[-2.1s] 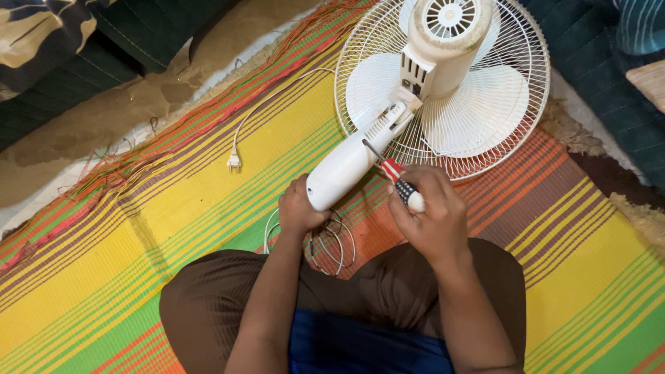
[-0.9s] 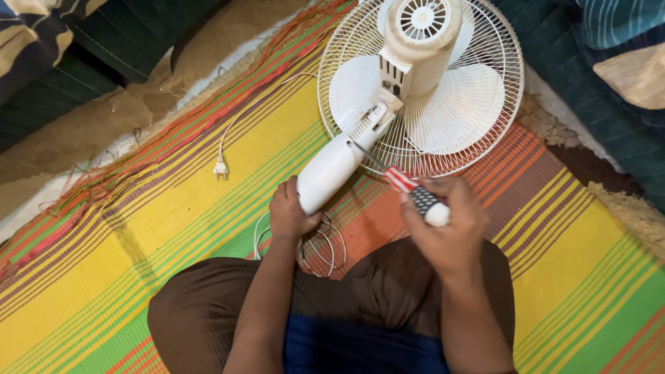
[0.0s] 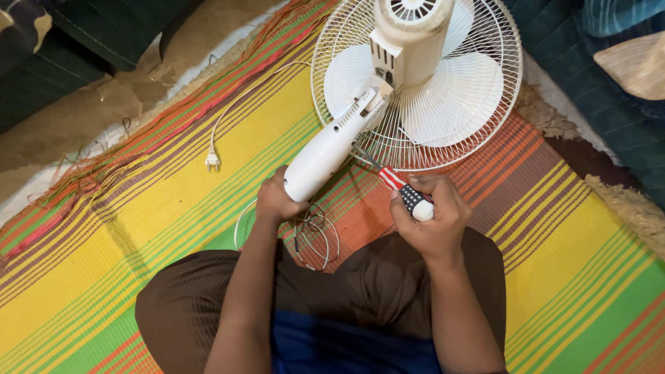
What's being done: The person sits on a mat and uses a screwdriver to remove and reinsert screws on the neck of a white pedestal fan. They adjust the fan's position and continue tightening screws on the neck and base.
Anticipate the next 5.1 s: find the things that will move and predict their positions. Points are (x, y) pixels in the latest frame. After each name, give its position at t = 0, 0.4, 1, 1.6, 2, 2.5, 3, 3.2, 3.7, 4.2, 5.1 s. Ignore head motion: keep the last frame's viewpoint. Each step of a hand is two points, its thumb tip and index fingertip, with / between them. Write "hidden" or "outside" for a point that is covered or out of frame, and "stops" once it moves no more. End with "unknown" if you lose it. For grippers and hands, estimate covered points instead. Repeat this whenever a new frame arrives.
flag-patterned screwdriver: (396, 182) (382, 181) (374, 176) (377, 178) (380, 182) (385, 184) (373, 186) (379, 177) (366, 215) (357, 215) (345, 215)
right hand: (398, 188)/(416, 186) (381, 191)/(398, 187) (369, 186)/(386, 181) (373, 186)/(394, 186) (381, 202)/(403, 188) (395, 202)/(408, 201) (369, 204)/(386, 183) (383, 201)/(407, 177) (374, 235)/(394, 213) (356, 237)/(372, 219) (341, 243)/(352, 226)

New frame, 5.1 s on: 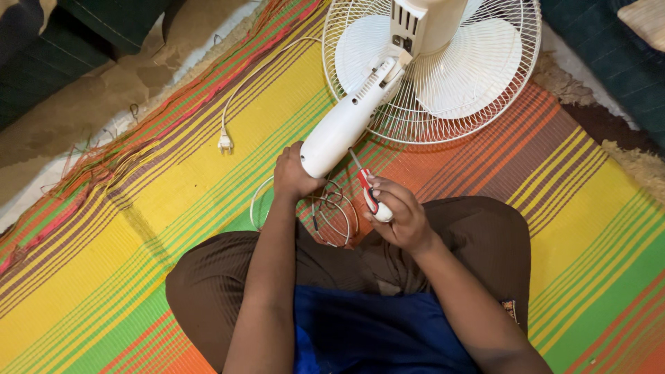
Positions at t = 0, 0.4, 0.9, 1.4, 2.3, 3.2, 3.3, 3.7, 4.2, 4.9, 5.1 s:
flag-patterned screwdriver: (368, 184) (368, 185) (372, 185) (379, 183) (370, 184) (369, 185) (369, 185) (375, 185) (381, 186) (380, 195) (379, 196)
right hand: (364, 212)/(375, 194) (359, 206)/(380, 191) (368, 199)/(388, 196) (385, 200)/(402, 192) (368, 204)/(373, 200) (367, 209)/(370, 205) (366, 211)/(370, 206) (377, 204)/(391, 194) (388, 202)/(400, 193) (405, 205)/(386, 206) (404, 207)/(381, 208)

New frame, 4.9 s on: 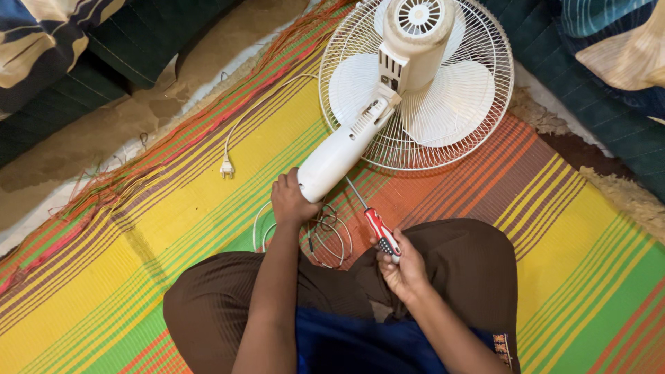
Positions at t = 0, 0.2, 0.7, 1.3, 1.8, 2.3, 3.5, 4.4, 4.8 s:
flag-patterned screwdriver: (375, 221) (374, 222) (373, 222) (372, 225) (366, 225) (378, 235) (402, 210) stops
left hand: (319, 203)/(296, 170) (319, 204)/(296, 170) (319, 204)/(296, 171) (318, 203)/(297, 170) (318, 204)/(296, 171) (315, 206)/(299, 173) (320, 179)/(298, 158) (365, 98)/(362, 96) (367, 101)/(363, 101)
right hand: (399, 230)/(380, 231) (398, 233)/(376, 233) (371, 250)/(385, 229) (385, 239)/(384, 245) (380, 235)/(370, 247) (391, 256)/(392, 256) (395, 150)/(400, 147) (399, 144)/(400, 143) (394, 145)/(397, 148)

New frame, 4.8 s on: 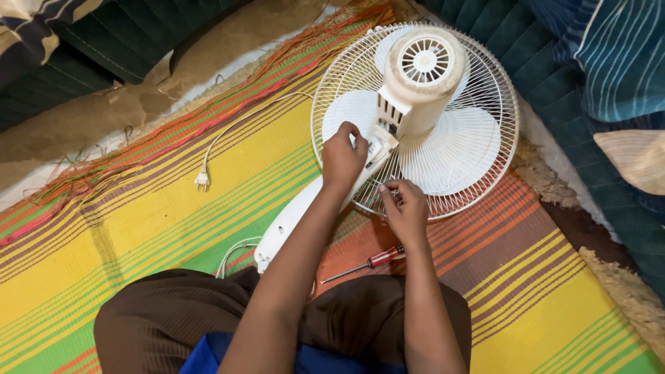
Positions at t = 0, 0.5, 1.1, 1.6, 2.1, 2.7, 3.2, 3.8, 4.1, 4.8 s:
left hand: (362, 136)/(358, 134) (347, 132)/(355, 137) (349, 136)/(350, 145) (357, 154)/(359, 138) (353, 155)/(362, 140) (357, 152)/(362, 141) (354, 156)/(363, 139) (355, 147)/(356, 142) (357, 146)/(358, 136) (353, 152)/(362, 136)
right hand: (381, 187)/(385, 190) (380, 185)/(385, 187) (356, 195)/(363, 189) (357, 195)/(366, 185) (355, 197)/(363, 190) (356, 196)/(363, 189) (356, 199)/(363, 192) (356, 197)/(363, 188) stops

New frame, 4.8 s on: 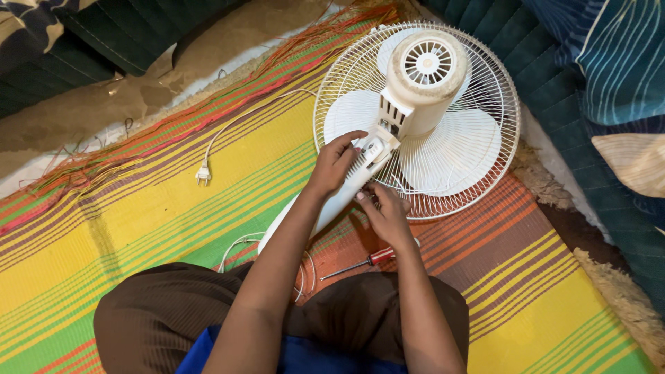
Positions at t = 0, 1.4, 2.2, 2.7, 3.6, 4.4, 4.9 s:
left hand: (355, 151)/(364, 135) (360, 140)/(350, 155) (363, 149)/(359, 144) (354, 152)/(362, 136) (364, 157)/(361, 141) (358, 168)/(368, 150) (362, 156)/(353, 144)

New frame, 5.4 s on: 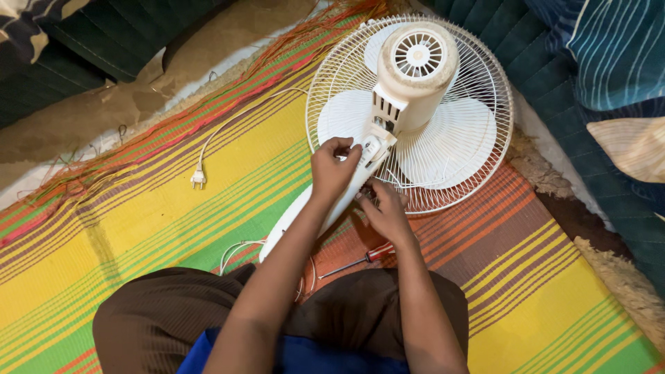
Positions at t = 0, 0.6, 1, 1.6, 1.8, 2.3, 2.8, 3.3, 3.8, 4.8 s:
white pedestal fan: (396, 122) (395, 119) (395, 120) (395, 121) (396, 121) (394, 122) (399, 114) (405, 106) (405, 127) (341, 142)
left hand: (359, 148)/(351, 143) (359, 148)/(350, 146) (356, 152)/(361, 145) (356, 150)/(353, 140) (357, 152)/(355, 143) (355, 152)/(357, 143) (350, 204)/(329, 164) (333, 216)/(311, 178) (295, 210)/(285, 160) (282, 239)/(251, 189)
right hand: (359, 197)/(364, 180) (359, 197)/(365, 179) (357, 196)/(363, 179) (358, 197)/(364, 179) (358, 196)/(364, 178) (357, 197)/(364, 182) (467, 168)/(489, 170) (483, 155)/(481, 149) (465, 194)/(471, 188) (363, 245)/(380, 235)

